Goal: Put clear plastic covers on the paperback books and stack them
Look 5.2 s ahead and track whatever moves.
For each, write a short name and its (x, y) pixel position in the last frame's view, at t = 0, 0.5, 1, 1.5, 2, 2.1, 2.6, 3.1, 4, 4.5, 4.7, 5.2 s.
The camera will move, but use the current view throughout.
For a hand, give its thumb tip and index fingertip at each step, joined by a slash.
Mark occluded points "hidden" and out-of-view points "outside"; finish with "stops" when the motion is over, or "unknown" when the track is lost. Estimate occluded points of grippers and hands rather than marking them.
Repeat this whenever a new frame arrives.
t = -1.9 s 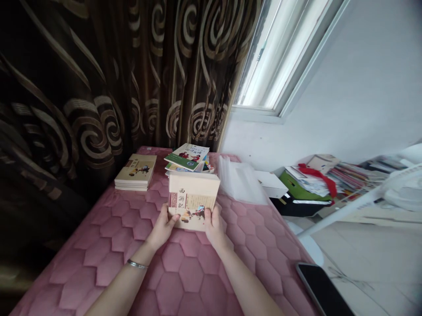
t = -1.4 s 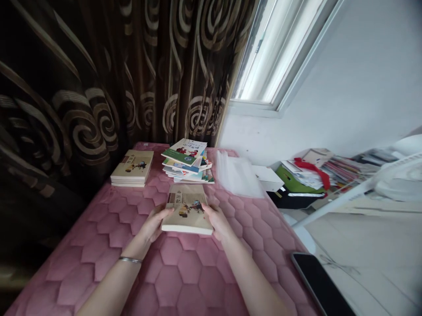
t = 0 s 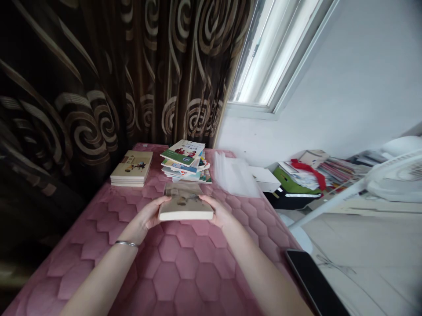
left hand: (173, 198)/(176, 201) (186, 217)/(188, 208) (200, 228)/(203, 222) (198, 220)/(199, 219) (200, 226)/(200, 220) (198, 222)/(198, 223) (198, 222)/(198, 224) (198, 218)/(197, 225) (198, 225)/(197, 222) (195, 220)/(195, 223) (195, 223)/(201, 227) (193, 223)/(201, 223)
right hand: (198, 196)/(198, 198) (200, 207)/(201, 213) (208, 219)/(207, 223) (207, 220)/(206, 218) (209, 223)/(209, 222) (212, 227)/(208, 226) (215, 230)/(208, 231) (216, 229)/(208, 235) (206, 221)/(202, 220) (207, 222)/(206, 223) (208, 229)/(205, 227) (208, 228)/(206, 228)

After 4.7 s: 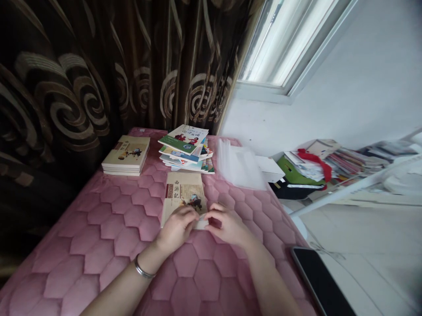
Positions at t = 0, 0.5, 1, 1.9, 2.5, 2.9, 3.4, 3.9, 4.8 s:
left hand: (195, 218)/(200, 223) (192, 218)/(201, 219) (199, 221)/(201, 213) (197, 210)/(199, 215) (198, 212)/(199, 215) (199, 214)/(201, 217) (200, 216)/(201, 220) (199, 216)/(202, 218) (198, 212)/(199, 218)
right hand: (209, 224)/(205, 222) (209, 223)/(206, 224) (207, 212)/(204, 219) (206, 203)/(201, 208) (213, 226)/(210, 229) (210, 225)/(208, 228) (210, 222)/(208, 227) (210, 211)/(206, 217) (202, 206)/(200, 212)

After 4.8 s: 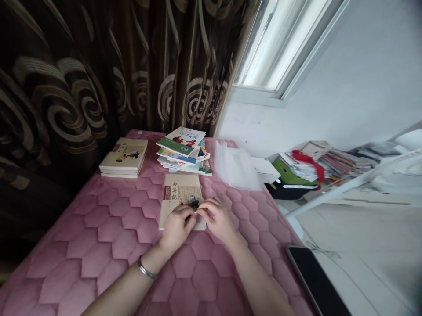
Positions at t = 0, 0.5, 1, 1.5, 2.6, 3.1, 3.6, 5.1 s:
right hand: (199, 208)/(198, 213) (203, 211)/(206, 213) (201, 209)/(203, 214) (201, 209)/(201, 214) (200, 209)/(200, 213) (200, 210)/(199, 212) (200, 211)/(201, 215) (212, 212)/(206, 215)

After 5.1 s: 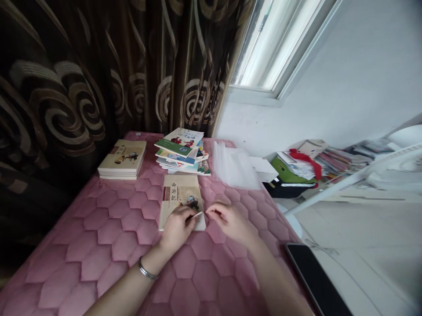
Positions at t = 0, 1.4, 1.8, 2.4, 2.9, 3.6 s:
left hand: (195, 216)/(198, 219) (196, 220)/(199, 221) (196, 231)/(204, 229) (184, 221)/(190, 217) (178, 215)/(184, 203) (181, 197)/(182, 184)
right hand: (211, 212)/(205, 215) (215, 228)/(203, 228) (219, 236)/(207, 241) (205, 227)/(204, 224) (185, 204)/(184, 192) (182, 187)/(180, 180)

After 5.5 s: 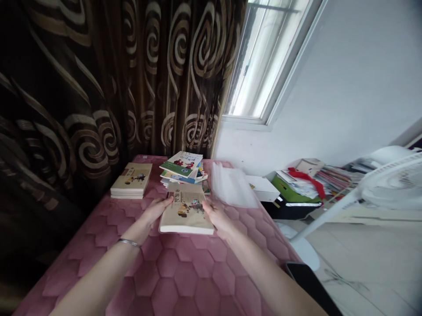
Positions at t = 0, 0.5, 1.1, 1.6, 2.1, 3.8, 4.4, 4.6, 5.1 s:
beige illustrated paperback book: (187, 208) (185, 198) (188, 210) (188, 225) (163, 206) (134, 176) stops
left hand: (176, 196)/(175, 202) (176, 205)/(173, 195) (176, 210)/(175, 201) (179, 221)/(171, 210) (146, 216)/(146, 204) (114, 190)/(117, 184) (114, 190)/(116, 185) (114, 190)/(116, 185) (128, 217)/(124, 208)
right hand: (203, 200)/(198, 211) (204, 205)/(201, 202) (208, 214)/(202, 211) (200, 218)/(196, 228) (177, 206)/(174, 211) unknown

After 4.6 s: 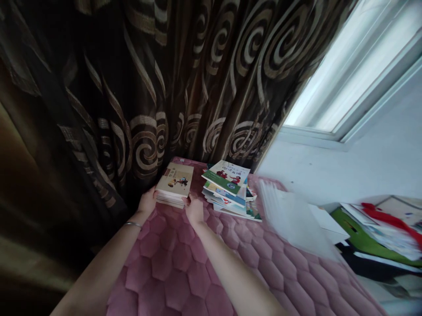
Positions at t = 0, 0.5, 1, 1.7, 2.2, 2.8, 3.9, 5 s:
clear plastic book cover: hidden hidden hidden (297, 213) (303, 214) (297, 268) (258, 280) (236, 296)
left hand: (156, 191)/(157, 186) (169, 225)/(165, 213) (210, 249)/(209, 236) (212, 250)/(210, 238) (212, 250)/(210, 239) (209, 246)/(210, 238) (253, 267)/(248, 261) (176, 257)/(175, 236)
right hand: (184, 198)/(185, 194) (195, 245)/(189, 232) (237, 276)/(227, 270) (299, 238)/(289, 231) (311, 238)/(311, 245) (289, 290)/(277, 285) (275, 269)/(261, 268) (289, 289)/(272, 267)

